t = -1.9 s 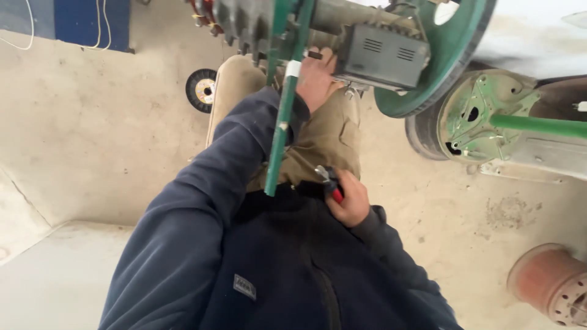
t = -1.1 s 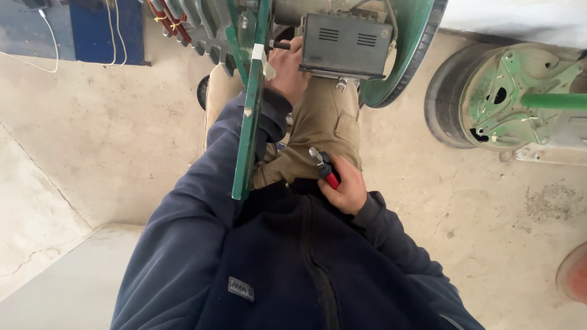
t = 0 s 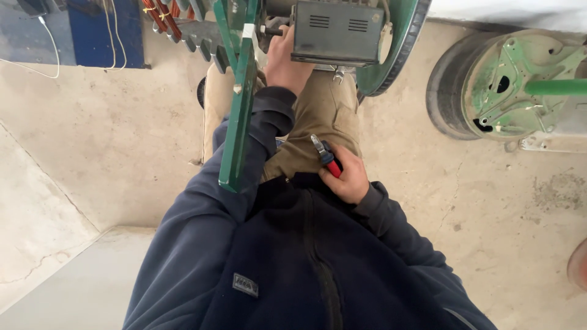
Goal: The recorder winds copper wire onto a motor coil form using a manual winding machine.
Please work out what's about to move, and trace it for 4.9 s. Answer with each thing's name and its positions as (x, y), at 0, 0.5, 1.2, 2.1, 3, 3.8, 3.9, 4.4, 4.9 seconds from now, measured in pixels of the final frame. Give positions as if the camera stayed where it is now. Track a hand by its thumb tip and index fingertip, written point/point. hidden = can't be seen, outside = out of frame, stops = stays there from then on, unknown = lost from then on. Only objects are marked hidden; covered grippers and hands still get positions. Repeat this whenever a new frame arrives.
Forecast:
red and blue handled cutting pliers: (327, 158) (408, 94) hidden hidden hidden hidden hidden hidden hidden
stepped coil form on green bar: (209, 32) (209, 32) (211, 23) (176, 2) stops
left hand: (317, 53)/(313, 32) (281, 151)/(284, 137) (217, 75)/(231, 56) (219, 107)/(211, 86) (169, 143)/(133, 123) (153, 78)/(139, 65) (137, 71)/(129, 56) (149, 57)/(143, 39) (168, 41)/(152, 19)
right hand: (323, 171)/(325, 143) (392, 98)/(402, 80) (392, 53)/(390, 47) (275, 116)/(269, 117) (74, 219)/(70, 210) (198, 18)/(150, 17) (185, 44)/(162, 26) (164, 25)/(127, 7) outside

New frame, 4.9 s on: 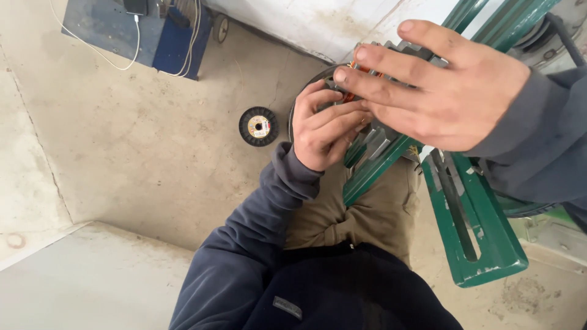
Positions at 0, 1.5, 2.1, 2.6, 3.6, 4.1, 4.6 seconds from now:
left hand: (358, 125)/(365, 112) (357, 113)/(334, 88) (355, 105)/(343, 93) (374, 104)/(364, 90) (347, 115)/(339, 97) (346, 100)/(352, 91) (310, 112)/(311, 106)
right hand: (392, 105)/(368, 86) (376, 109)/(358, 97) (368, 105)/(357, 83) (532, 223)/(539, 200) (388, 158)/(392, 153) (407, 139)/(405, 132) (376, 199)/(374, 195)

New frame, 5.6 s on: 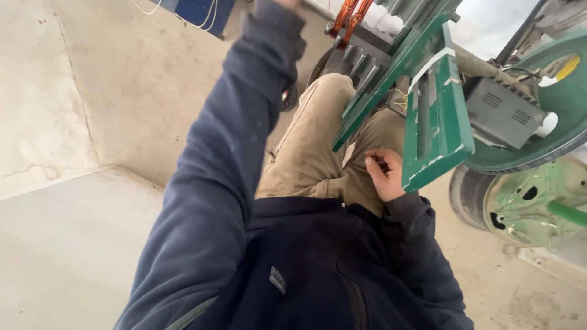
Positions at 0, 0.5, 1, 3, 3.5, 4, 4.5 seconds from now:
metal wrench: hidden hidden hidden (431, 140) (405, 154) (377, 169) (383, 143)
stepped coil form on green bar: (383, 44) (383, 44) (383, 44) (383, 44) (383, 44) (383, 44) (367, 53)
right hand: (368, 160)/(368, 155) (365, 159)/(365, 154) (365, 159)/(366, 155) (420, 146)/(434, 140) (427, 137)/(432, 135) (373, 187)/(369, 165) (369, 166)/(370, 144)

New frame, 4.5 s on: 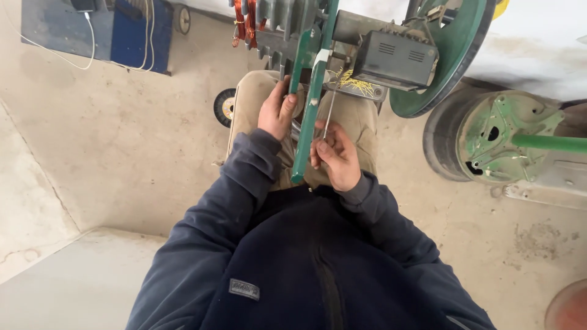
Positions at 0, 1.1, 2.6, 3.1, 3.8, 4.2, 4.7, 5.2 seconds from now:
copper wire coil bundle: (245, 20) (245, 20) (245, 20) (245, 20) (245, 20) (248, 1) (256, 1) outside
metal wrench: (328, 117) hidden (299, 118) hidden hidden (363, 148) (357, 147) (354, 144)
stepped coil form on green bar: (284, 39) (282, 36) (283, 37) (282, 38) (288, 12) stops
left hand: (295, 94)/(289, 75) (289, 88)/(305, 77) (292, 97)/(300, 88) (293, 98)/(294, 83) (274, 83)/(285, 78) (254, 1)/outside (267, 12)/(276, 5) (263, 12)/(277, 7)
right hand: (320, 141)/(316, 122) (307, 110)/(310, 93) (303, 137)/(300, 146) (303, 96)/(314, 89) (339, 166)/(345, 164) (352, 169)/(354, 170) (350, 168)/(352, 169) (349, 166)/(350, 165)

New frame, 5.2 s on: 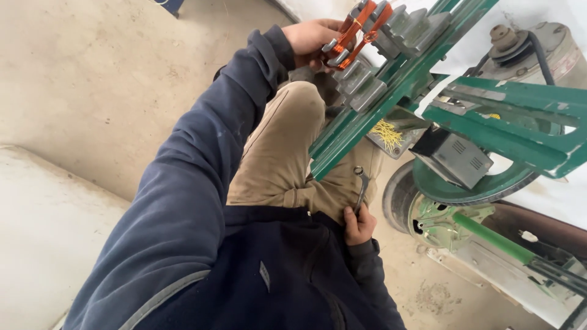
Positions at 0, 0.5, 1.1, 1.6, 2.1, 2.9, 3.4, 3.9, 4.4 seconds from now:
copper wire coil bundle: (360, 33) (360, 34) (358, 36) (360, 37) (362, 40) (357, 45) (350, 43) hidden hidden
metal wrench: (361, 190) (361, 188) (361, 186) (359, 186) (359, 187) (360, 185) (360, 184) (366, 188) (309, 277)
left hand: (347, 39)/(358, 39) (345, 36)/(353, 44) (341, 36)/(347, 37) (349, 30)/(354, 31) (344, 29)/(348, 30) (334, 42)/(341, 39) (324, 22)/(321, 35) unknown
right hand: (349, 208)/(349, 206) (349, 208)/(351, 204) (349, 208)/(351, 204) (349, 209)/(351, 210) (350, 209)/(353, 210) (351, 208)/(353, 215) (351, 207)/(353, 214) (354, 210)/(356, 216) (294, 263)/(297, 252)

